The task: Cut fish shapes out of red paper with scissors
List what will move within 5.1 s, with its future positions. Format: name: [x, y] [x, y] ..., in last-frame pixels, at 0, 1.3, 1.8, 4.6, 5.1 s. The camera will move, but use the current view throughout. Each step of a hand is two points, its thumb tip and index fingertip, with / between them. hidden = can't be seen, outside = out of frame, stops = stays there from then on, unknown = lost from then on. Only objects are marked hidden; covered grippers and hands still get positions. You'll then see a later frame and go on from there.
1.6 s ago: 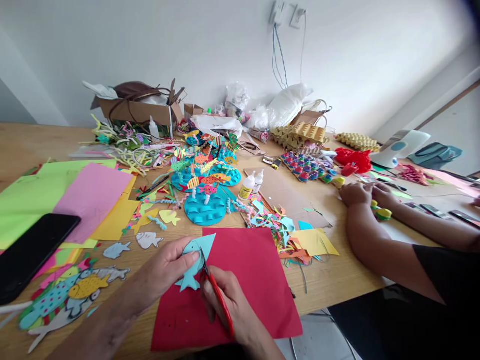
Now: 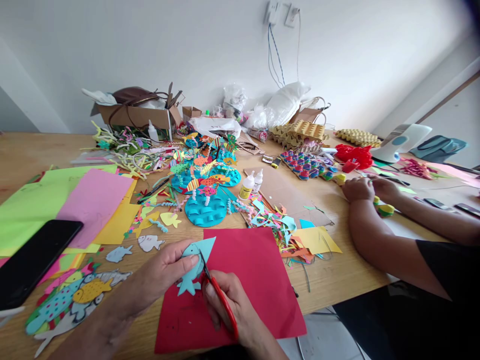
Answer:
light blue paper fish: [192, 266] [191, 267] [189, 267] [183, 284] [177, 288]
left hand: [203, 257]/[205, 266] [198, 255]/[193, 267] [199, 253]/[197, 265] [199, 266]/[195, 276] [194, 271]/[183, 283]
right hand: [204, 281]/[215, 309] [202, 280]/[212, 305] [201, 280]/[213, 304] [202, 288]/[219, 314] [200, 296]/[219, 316]

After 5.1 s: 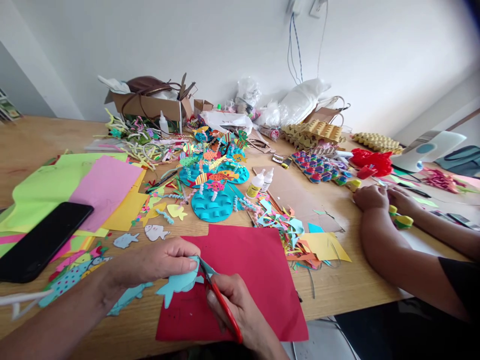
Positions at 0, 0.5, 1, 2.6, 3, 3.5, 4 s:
red-handled scissors: [215, 289] [213, 293] [215, 295] [243, 275] [215, 273] [218, 270] [208, 270]
light blue paper fish: [181, 280] [175, 282] [176, 283] hidden [125, 282] stops
left hand: [200, 265]/[188, 276] [195, 272]/[179, 275] [191, 276]/[179, 280] [159, 276]/[174, 266] [183, 273]/[195, 269] [186, 273]/[195, 275] [189, 272]/[195, 281]
right hand: [204, 290]/[222, 312] [205, 300]/[225, 315] [205, 297]/[224, 314] [243, 285]/[244, 283] [222, 286]/[218, 279] [223, 282]/[220, 276] [217, 282]/[212, 275]

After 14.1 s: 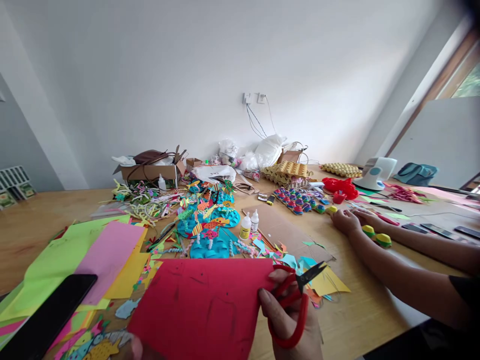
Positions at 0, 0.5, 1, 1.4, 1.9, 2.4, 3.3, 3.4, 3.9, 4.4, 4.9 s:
red-handled scissors: [295, 292] [272, 302] [253, 330] [245, 317] [236, 309] [234, 310] [230, 310] [230, 308] [229, 311] stops
red paper sheet: [203, 305] [182, 288] [169, 242] [175, 245] [174, 245] [176, 255] [180, 262] [183, 264] [181, 270] [172, 268] [172, 277]
right hand: [262, 286]/[267, 279] [246, 305]/[246, 290] [243, 342]/outside [230, 319]/[229, 350] [222, 309]/[229, 339] [229, 310]/[219, 339] [227, 308]/[219, 338] [228, 305]/[217, 335] [220, 312]/[220, 337] unknown

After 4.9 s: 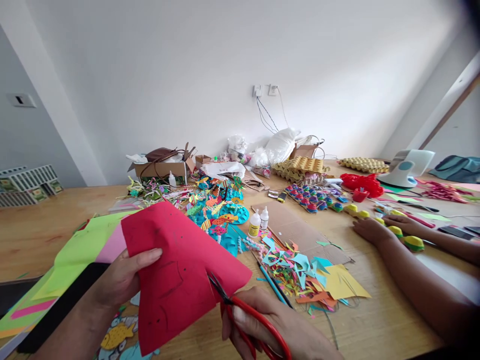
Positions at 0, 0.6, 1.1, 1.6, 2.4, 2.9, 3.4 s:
red-handled scissors: [239, 310] [251, 311] [238, 305] [236, 302] [244, 326] [237, 308] [228, 299]
red paper sheet: [178, 272] [176, 273] [174, 274] [178, 277] [172, 278] [174, 282] [178, 281]
left hand: [168, 248]/[169, 239] [167, 250]/[165, 239] [162, 246]/[162, 238] [162, 251]/[167, 227] [162, 253]/[165, 240] [163, 258]/[167, 250] [167, 263]/[170, 255]
right hand: [231, 306]/[224, 345] [252, 311]/[235, 349] [236, 303]/[230, 345] [236, 296]/[224, 339] [242, 327]/[238, 353] [237, 306]/[228, 353] [224, 289]/[233, 346]

